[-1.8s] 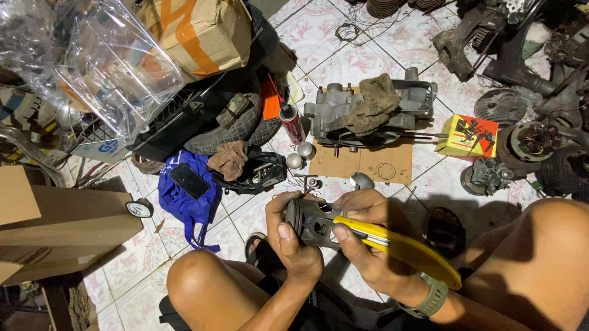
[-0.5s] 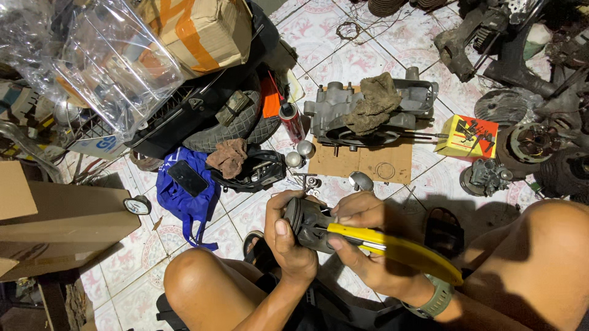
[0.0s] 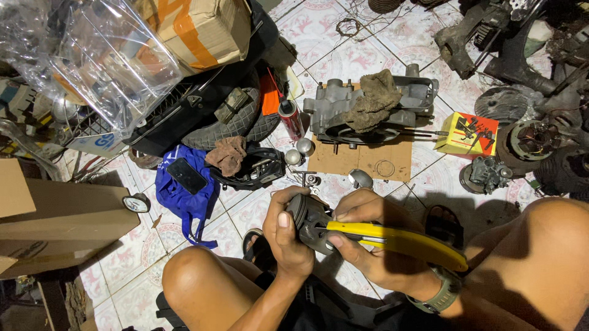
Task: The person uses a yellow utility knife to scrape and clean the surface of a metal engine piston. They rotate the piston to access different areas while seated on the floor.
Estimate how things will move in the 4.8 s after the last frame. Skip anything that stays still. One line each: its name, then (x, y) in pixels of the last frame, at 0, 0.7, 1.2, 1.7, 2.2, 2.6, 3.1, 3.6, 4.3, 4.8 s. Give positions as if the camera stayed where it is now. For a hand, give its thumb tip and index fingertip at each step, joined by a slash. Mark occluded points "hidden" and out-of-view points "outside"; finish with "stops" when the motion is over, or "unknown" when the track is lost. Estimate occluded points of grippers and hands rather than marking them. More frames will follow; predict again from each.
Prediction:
yellow utility knife: (398, 240) (394, 238) (395, 236) (395, 237) (410, 228) (411, 232) (416, 223) (416, 225) stops
gray metal engine piston: (312, 223) (309, 226) (310, 227) (310, 228) (313, 237) (316, 241) (320, 244) (321, 244) stops
left hand: (286, 219)/(308, 198) (285, 212)/(312, 201) (288, 209)/(315, 202) (290, 210)/(317, 203) (292, 214)/(328, 213) (302, 213)/(335, 223) (312, 211)/(341, 225) (314, 212)/(336, 224) (316, 214)/(341, 224) (319, 216)/(340, 229)
right hand: (335, 241)/(343, 224) (334, 244)/(344, 226) (334, 245)/(341, 225) (334, 247)/(339, 225) (347, 233)/(357, 217) (343, 236)/(351, 219) (347, 237)/(349, 216) (349, 239)/(348, 225) (347, 238)/(348, 222) (346, 245)/(347, 233)

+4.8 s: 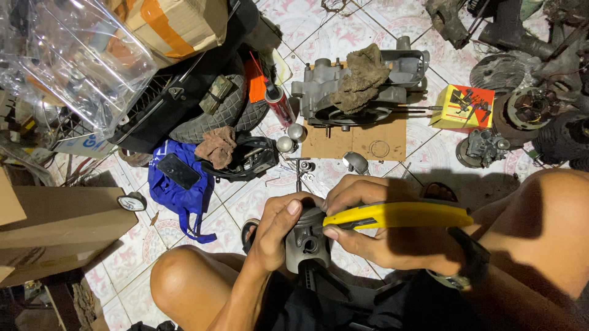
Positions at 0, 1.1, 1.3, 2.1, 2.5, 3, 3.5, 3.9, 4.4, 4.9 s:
yellow utility knife: (399, 214) (397, 218) (399, 219) (401, 214) (404, 224) (403, 227) (405, 234) (403, 241) (402, 232) (403, 229)
left hand: (299, 208)/(325, 218) (300, 204)/(325, 216) (303, 207)/(327, 223) (306, 213)/(327, 232) (302, 215)/(328, 213) (297, 221)/(322, 213) (298, 227)/(320, 214) (297, 227)/(318, 210) stops
right hand: (328, 236)/(329, 223) (327, 235)/(330, 221) (328, 239)/(331, 226) (333, 245)/(336, 233) (332, 239)/(338, 225) (326, 243)/(332, 226) stops

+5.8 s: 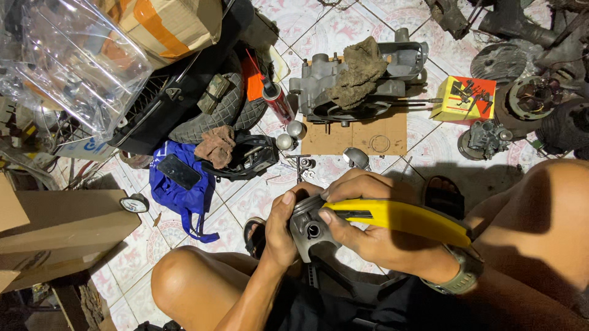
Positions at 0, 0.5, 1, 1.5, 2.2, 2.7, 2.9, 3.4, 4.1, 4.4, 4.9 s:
yellow utility knife: (399, 216) (397, 206) (394, 203) (410, 179) (394, 172) (391, 174) (392, 172) (391, 172) (389, 175) (389, 172) (384, 171)
gray metal engine piston: (311, 226) (315, 221) (316, 219) (314, 222) (319, 230) (319, 229) (319, 230) stops
left hand: (290, 198)/(326, 204) (291, 195)/(323, 200) (290, 193)/(319, 196) (293, 184)/(329, 205) (301, 189)/(343, 222) (303, 189)/(344, 220) (303, 189)/(343, 214) (301, 191)/(345, 213) (301, 191)/(343, 215) (306, 192)/(346, 218) (308, 193)/(348, 221)
right hand: (324, 220)/(331, 205) (326, 209)/(332, 197) (325, 207)/(332, 194) (338, 198)/(342, 185) (336, 208)/(333, 187) (334, 209)/(334, 190) (334, 207)/(333, 188) (334, 203)/(331, 190) (331, 208)/(332, 195) (334, 207)/(335, 196) (337, 213)/(337, 200)

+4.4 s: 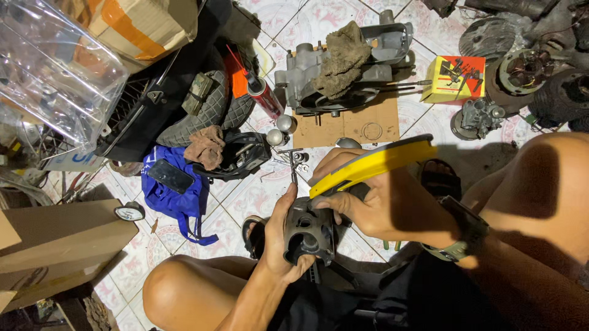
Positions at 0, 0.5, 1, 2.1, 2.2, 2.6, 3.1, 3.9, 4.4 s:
left hand: (292, 189)/(335, 212) (294, 190)/(337, 216) (301, 191)/(343, 219) (306, 192)/(345, 213) (306, 194)/(344, 221) (306, 194)/(345, 207) (308, 194)/(342, 202) (306, 194)/(344, 210) (307, 194)/(345, 223)
right hand: (315, 205)/(316, 193) (319, 211)/(319, 198) (330, 213)/(324, 204) (329, 213)/(321, 200) (329, 211)/(325, 202) (329, 208)/(323, 197) (329, 211)/(323, 202) (332, 215)/(326, 208) (334, 217)/(332, 210)

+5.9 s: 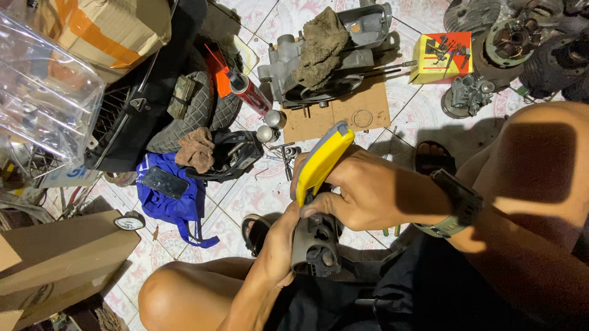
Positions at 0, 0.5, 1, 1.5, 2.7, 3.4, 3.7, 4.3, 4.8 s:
yellow utility knife: (322, 159) (320, 155) (321, 156) (316, 155) (321, 154) (321, 155) (321, 154) (365, 139) (355, 174)
gray metal engine piston: (315, 243) (312, 243) (315, 244) (313, 245) (311, 242) (309, 242) (308, 241) (305, 218) (297, 220)
left hand: (300, 202)/(323, 219) (297, 201)/(325, 218) (310, 204)/(325, 219) (304, 206)/(328, 234) (301, 205)/(319, 215) (301, 205)/(318, 215) (299, 205)/(317, 215) (274, 196)/(315, 188) (267, 197)/(298, 192)
right hand: (306, 211)/(303, 201) (305, 220)/(303, 204) (307, 215)/(309, 202) (309, 217)/(303, 210) (310, 218)/(312, 205) (311, 217)/(307, 203) (310, 217)/(307, 203) (303, 188)/(301, 168) (290, 213)/(290, 191)

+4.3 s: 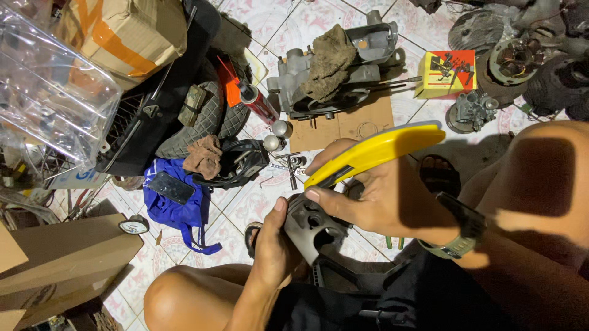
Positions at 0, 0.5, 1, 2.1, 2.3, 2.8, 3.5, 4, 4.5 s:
yellow utility knife: (374, 152) (364, 185) (369, 170) (368, 154) (361, 160) (358, 168) (359, 179) (364, 193) (368, 198)
gray metal engine piston: (312, 226) (304, 228) (302, 227) (281, 224) (281, 226) (284, 229) (282, 233) (278, 235) (276, 234)
left hand: (283, 204)/(322, 198) (276, 205)/(305, 201) (270, 216)/(306, 203) (260, 200)/(295, 200) (262, 200)/(297, 209) (268, 204)/(299, 215) (269, 207)/(295, 218) (264, 210)/(290, 208) (261, 210)/(286, 219)
right hand: (313, 196)/(312, 177) (301, 220)/(301, 199) (305, 207)/(309, 182) (309, 195)/(310, 177) (302, 201)/(305, 188) (304, 210)/(304, 193) (303, 221)/(303, 205) (304, 227)/(302, 215) (304, 223)/(300, 213)

